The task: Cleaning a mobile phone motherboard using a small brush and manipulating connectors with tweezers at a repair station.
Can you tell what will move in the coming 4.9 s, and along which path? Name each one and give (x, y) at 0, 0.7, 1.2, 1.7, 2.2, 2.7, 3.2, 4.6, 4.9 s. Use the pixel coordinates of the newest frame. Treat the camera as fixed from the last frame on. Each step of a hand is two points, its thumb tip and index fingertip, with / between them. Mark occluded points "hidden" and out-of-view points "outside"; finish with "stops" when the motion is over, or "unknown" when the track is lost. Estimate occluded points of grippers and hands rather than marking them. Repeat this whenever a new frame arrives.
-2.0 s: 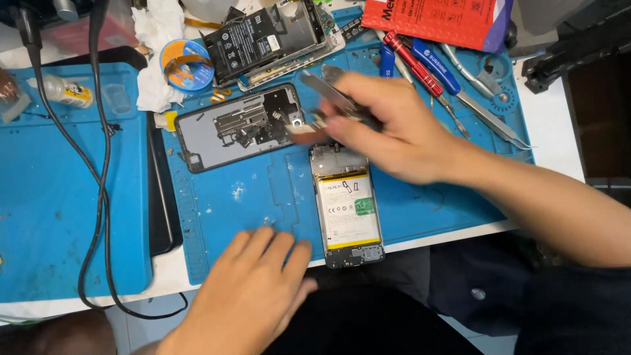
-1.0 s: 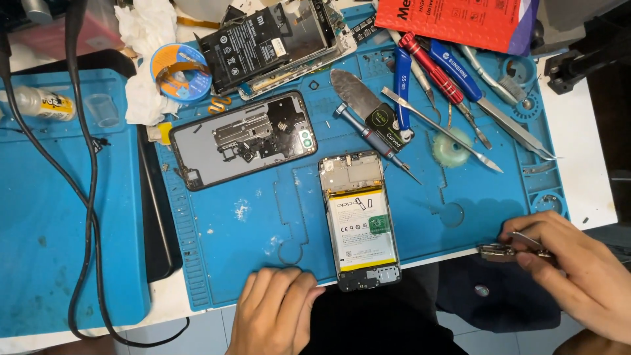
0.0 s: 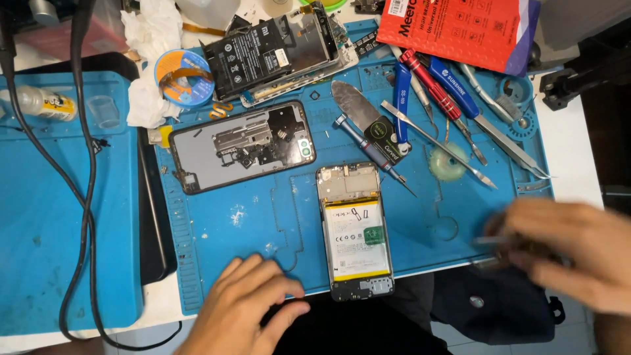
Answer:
phone motherboard with copper shielding: (503, 254) (366, 91) (346, 118) (336, 116) (328, 124) (322, 108) (318, 105) (330, 131) (322, 127)
straight metal tweezers: (513, 243) (410, 60) (386, 72) (396, 70) (394, 75) (424, 73) (427, 122) (409, 53) (377, 82)
left hand: (312, 305)/(301, 299) (332, 130)/(336, 103) (338, 133)/(339, 119) (326, 127)/(324, 120) (332, 137)/(334, 126) (321, 127)/(324, 112) (318, 118)/(318, 109) (334, 134)/(326, 137) (325, 129)/(314, 122)
right hand: (510, 252)/(509, 261) (384, 79)/(385, 75) (367, 100)/(357, 102) (371, 111)/(366, 94) (363, 116)/(360, 103) (491, 35)/(438, 28) (378, 128)/(390, 112) (392, 63)/(378, 69) (365, 101)/(348, 106)

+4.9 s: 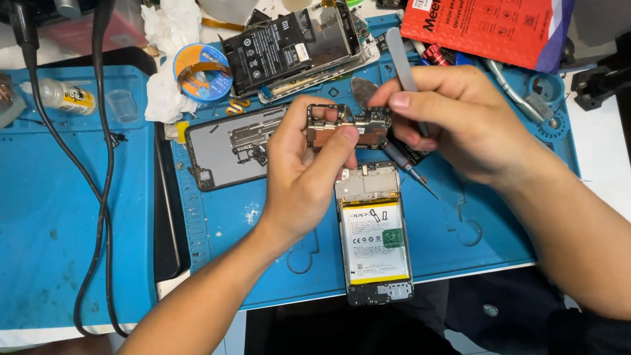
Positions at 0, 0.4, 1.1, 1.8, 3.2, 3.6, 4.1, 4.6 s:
phone motherboard with copper shielding: (348, 127) (347, 127) (350, 131) (353, 137) (356, 144) (361, 157) (376, 156) (374, 159)
straight metal tweezers: (407, 81) (412, 78) (411, 84) (412, 82) (403, 95) stops
left hand: (351, 129)/(340, 121) (353, 128)/(338, 124) (358, 133)/(344, 123) (362, 138)/(351, 136) (363, 148)/(355, 140) (370, 155)/(358, 161) (388, 165)/(366, 164) (389, 164)/(363, 169)
right hand: (394, 100)/(375, 105) (398, 109)/(381, 110) (391, 113)/(385, 113) (387, 116)/(386, 115) (382, 113)/(376, 116) (385, 112)/(376, 115) (387, 108)/(371, 118) (384, 109)/(368, 117)

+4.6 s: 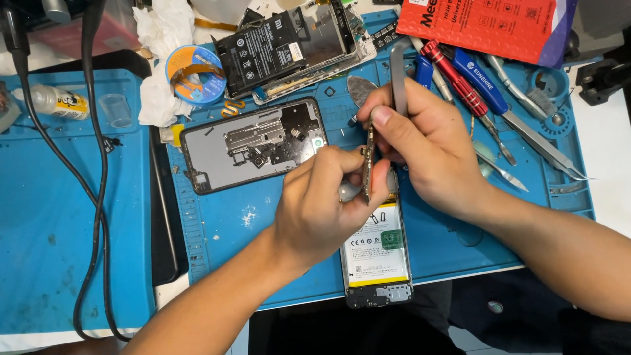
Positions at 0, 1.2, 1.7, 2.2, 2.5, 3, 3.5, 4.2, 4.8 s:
phone motherboard with copper shielding: (369, 161) (354, 156) (352, 159) (364, 163) (367, 164) (369, 167) (372, 164) (345, 143) (341, 136)
straight metal tweezers: (399, 91) (399, 89) (396, 97) (397, 97) (401, 103) (404, 103) (401, 106) (437, 68) (442, 63)
left hand: (384, 166)/(357, 172) (365, 157)/(344, 165) (362, 158)/(341, 172) (367, 162)/(353, 177) (375, 164)/(358, 181) (373, 165)/(357, 180) (363, 161)/(347, 196) (358, 148)/(336, 140) (352, 143)/(332, 132)
right hand: (378, 109)/(362, 118) (374, 110)/(360, 114) (372, 113)/(360, 112) (373, 119)/(356, 125) (376, 121)/(362, 125) (380, 121)/(363, 123) (380, 119)/(365, 124) (384, 109)/(383, 84) (409, 73)/(413, 113)

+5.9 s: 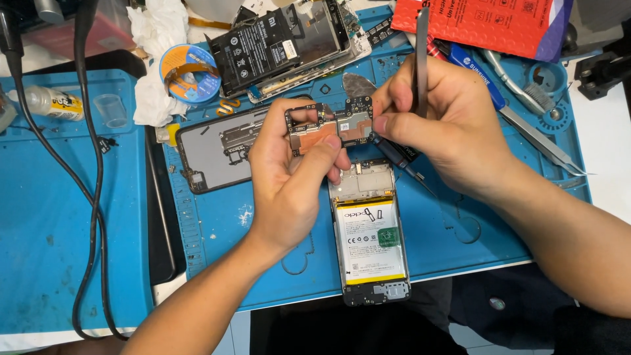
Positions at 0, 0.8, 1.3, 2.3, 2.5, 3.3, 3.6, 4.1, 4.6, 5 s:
phone motherboard with copper shielding: (330, 127) (324, 125) (322, 125) (322, 124) (322, 124) (319, 128) (320, 126) (320, 123) (301, 120) (310, 117)
straight metal tweezers: (421, 69) (422, 72) (417, 72) (415, 73) (415, 72) (405, 79) (406, 79) (404, 69) (400, 43) (400, 51)
left hand: (335, 137)/(321, 122) (326, 136)/(317, 122) (325, 137)/(323, 122) (325, 134)/(321, 117) (325, 134)/(322, 116) (348, 130)/(326, 120) (341, 130)/(322, 123) (336, 126)/(322, 122) (323, 120)/(300, 139) (334, 123)/(302, 86)
right hand: (376, 124)/(406, 112) (370, 126)/(408, 114) (369, 125)/(408, 113) (368, 124)/(405, 113) (368, 124)/(405, 113) (363, 127)/(401, 116) (365, 127)/(402, 115) (411, 60)/(373, 66) (402, 55)/(393, 42) (399, 70)/(403, 47)

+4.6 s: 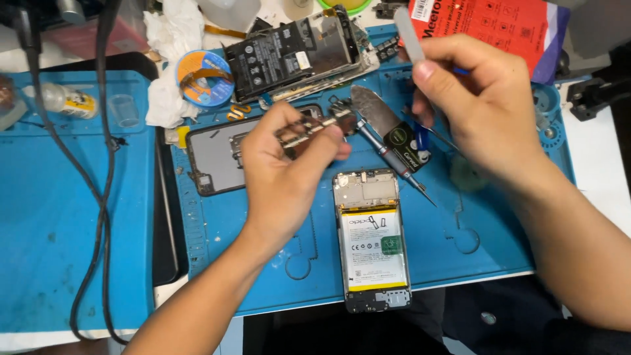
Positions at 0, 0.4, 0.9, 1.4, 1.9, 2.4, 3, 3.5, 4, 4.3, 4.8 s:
phone motherboard with copper shielding: (317, 128) (327, 126) (321, 133) (312, 129) (307, 112) (334, 119) (327, 118) (303, 119) (358, 140) (358, 149) (343, 144)
straight metal tweezers: (418, 61) (412, 69) (411, 88) stops
left hand: (338, 129)/(316, 146) (350, 133)/(321, 96) (330, 123)/(288, 143) (322, 115)/(285, 129) (324, 108)/(312, 90) (360, 144)/(358, 133) (342, 129)/(347, 120) (312, 116)/(328, 99) (364, 148)/(357, 109) (359, 144)/(362, 117) (352, 141)/(336, 116)
right hand: (415, 72)/(406, 60) (408, 86)/(413, 64) (363, 135)/(368, 121) (346, 146)/(348, 138) (362, 133)/(360, 137) (372, 124)/(365, 134) (375, 116)/(378, 119) (431, 59)/(423, 39) (376, 143)/(374, 115) (387, 130)/(377, 121) (454, 37)/(465, 53)

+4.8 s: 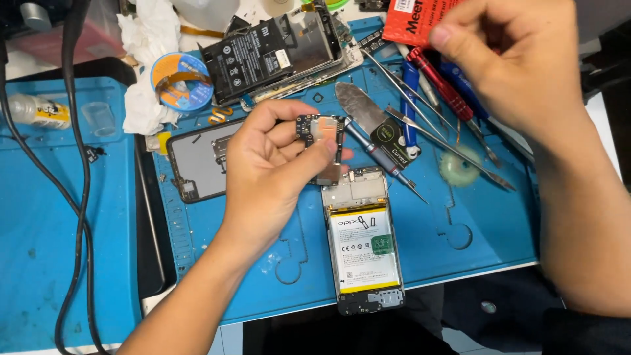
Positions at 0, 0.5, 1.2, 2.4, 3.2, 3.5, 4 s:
phone motherboard with copper shielding: (323, 146) (316, 145) (318, 145) (312, 140) (318, 148) (320, 148) (315, 144)
pale green toothbrush: (495, 97) (495, 97) (473, 57) (383, 133) (387, 125) (388, 123) (385, 105)
red and purple plastic pouch: (429, 20) (451, 23) (448, 14) stops
left hand: (332, 143)/(315, 118) (328, 141)/(311, 119) (327, 140)/(311, 119) (312, 120)/(307, 106) (323, 130)/(314, 111) (326, 129)/(316, 111) (319, 126)/(311, 105)
right hand: (434, 28)/(446, 46) (478, 32)/(504, 53) (485, 76)/(471, 42) (408, 129)/(394, 116) (412, 131)/(399, 122) (414, 129)/(400, 123) (412, 113)/(403, 104)

